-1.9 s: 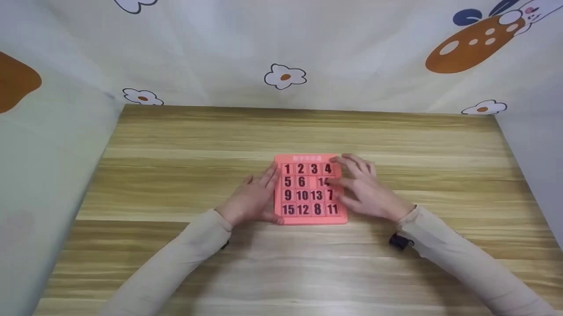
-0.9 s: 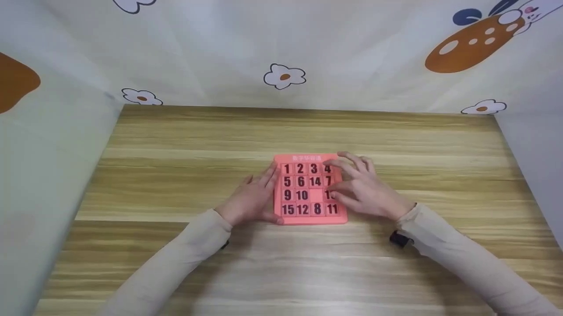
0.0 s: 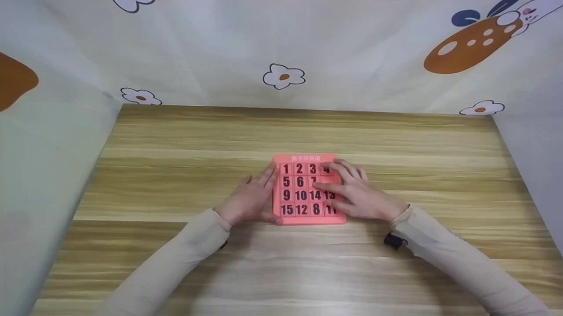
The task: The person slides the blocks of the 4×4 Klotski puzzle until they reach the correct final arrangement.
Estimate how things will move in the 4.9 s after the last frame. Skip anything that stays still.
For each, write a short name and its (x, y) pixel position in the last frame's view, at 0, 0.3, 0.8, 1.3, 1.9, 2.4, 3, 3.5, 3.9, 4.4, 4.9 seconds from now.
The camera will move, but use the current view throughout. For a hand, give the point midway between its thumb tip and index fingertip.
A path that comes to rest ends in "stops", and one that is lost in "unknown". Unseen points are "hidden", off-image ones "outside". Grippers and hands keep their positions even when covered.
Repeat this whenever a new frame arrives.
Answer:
pink number 13 tile: (329, 196) (329, 196) (329, 196) (330, 195) (327, 181) stops
pink number 14 tile: (315, 196) (315, 196) (315, 196) (315, 196) (315, 196) (315, 196) (315, 196) (330, 209) stops
pink number 8 tile: (316, 210) (316, 210) (316, 210) (316, 210) (316, 210) (316, 210) (315, 195) (315, 195) (316, 195) (329, 195) (329, 195)
pink number 11 tile: (331, 210) (331, 210) (331, 210) (331, 210) (331, 210) (324, 210) (316, 210) stops
right hand: (316, 197) (312, 195) (324, 195) (334, 204) (325, 195) (324, 215) (325, 219) (332, 212) (322, 204) (313, 192) (309, 198)

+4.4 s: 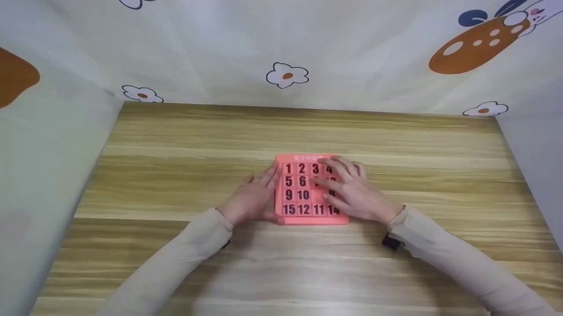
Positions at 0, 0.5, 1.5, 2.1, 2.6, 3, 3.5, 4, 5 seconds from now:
pink number 13 tile: (331, 182) (331, 182) hidden (321, 182) (318, 189) stops
pink number 8 tile: (332, 196) (332, 196) (332, 196) (332, 196) (330, 182) stops
pink number 10 tile: (304, 196) (304, 196) (304, 196) (304, 196) (304, 196) (331, 196) stops
pink number 6 tile: (303, 182) (303, 182) (303, 182) (303, 182) (303, 182) (303, 182) (303, 182) (305, 197) (302, 181)
right hand: (315, 192) (311, 198) (313, 195) (323, 192) (330, 193) (328, 198) (311, 199) (309, 203) (324, 191)

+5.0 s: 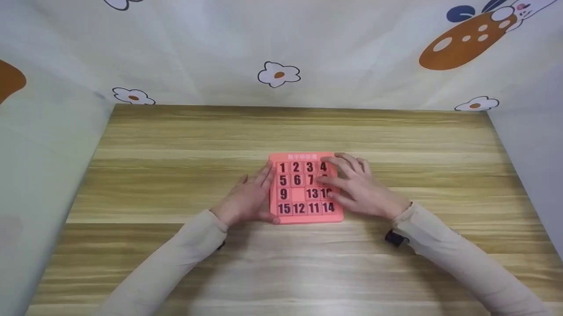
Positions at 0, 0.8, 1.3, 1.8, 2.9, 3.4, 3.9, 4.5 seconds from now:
pink number 13 tile: (312, 194) (311, 194) (307, 193) (307, 194) (298, 194) (298, 194) (298, 202) (298, 209)
pink number 10 tile: (326, 194) (326, 194) (323, 193) (321, 193) (301, 193) stops
pink number 12 tile: (298, 208) (298, 208) (298, 208) (298, 208) (298, 208) (298, 209) (314, 208) (314, 208)
right hand: (318, 189) (317, 199) (318, 202) (314, 203) (322, 209) (307, 217) stops

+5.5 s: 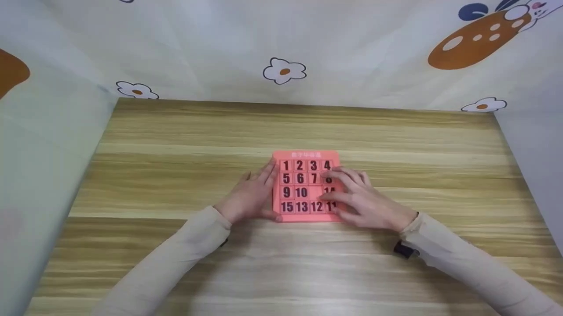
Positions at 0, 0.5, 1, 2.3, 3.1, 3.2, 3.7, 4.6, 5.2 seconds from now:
pink number 14 tile: (329, 192) (329, 192) (317, 193) (317, 208) stops
pink number 11 tile: (332, 207) (332, 207) (332, 207) (329, 193) (315, 192) (315, 192) (315, 192) (315, 192) (323, 193)
pink number 12 tile: (317, 207) (317, 207) (317, 207) (317, 207) (317, 207) (317, 207) (317, 207) (330, 192) (331, 207)
right hand: (323, 207) (341, 206) (328, 210) (328, 202) (324, 208) (321, 209) (315, 210) (329, 201) (321, 204)

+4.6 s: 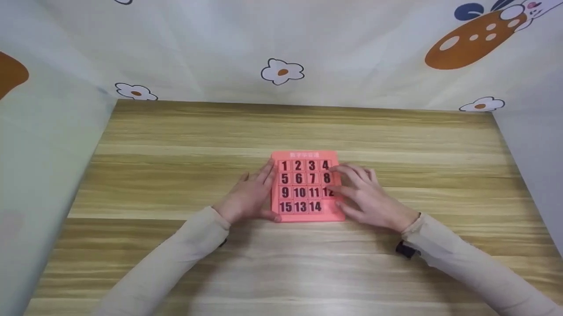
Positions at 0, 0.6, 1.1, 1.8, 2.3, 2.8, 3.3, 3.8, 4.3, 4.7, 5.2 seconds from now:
pink number 13 tile: (300, 207) (300, 207) (300, 207) (300, 207) (300, 207) (300, 207) (297, 207) (285, 203) stops
pink number 11 tile: (314, 192) (322, 193) hidden hidden hidden hidden hidden (328, 192) (328, 192) hidden hidden
pink number 10 tile: (299, 192) (299, 192) (314, 192) (314, 192) (314, 192) (314, 192) (314, 192) (314, 192) (314, 192) (315, 207) (315, 207)
pink number 12 tile: (328, 192) (330, 207) stops
pink number 9 tile: (285, 192) (285, 192) (285, 192) (286, 193) (300, 192) (300, 192) (300, 192) (300, 192) (300, 192) (300, 192) hidden
pink number 15 tile: (285, 207) (285, 207) (285, 207) (285, 207) (285, 207) (286, 192) stops
right hand: (327, 201) (320, 204) (312, 200) (293, 202) (294, 212) (304, 211) (305, 214) (318, 210) (308, 206) (306, 206) (300, 201)

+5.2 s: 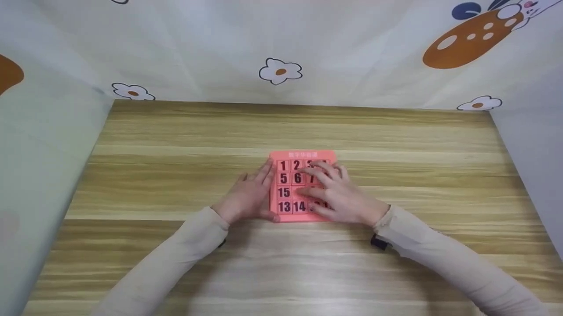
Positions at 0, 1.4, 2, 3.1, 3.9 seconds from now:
pink number 13 tile: (284, 207) (284, 207) (288, 192) (299, 202) (299, 202)
pink number 15 tile: (283, 192) (283, 192) (283, 192) (291, 207) (285, 207)
right hand: (298, 201) (293, 208) (292, 205) (295, 218) (311, 203)

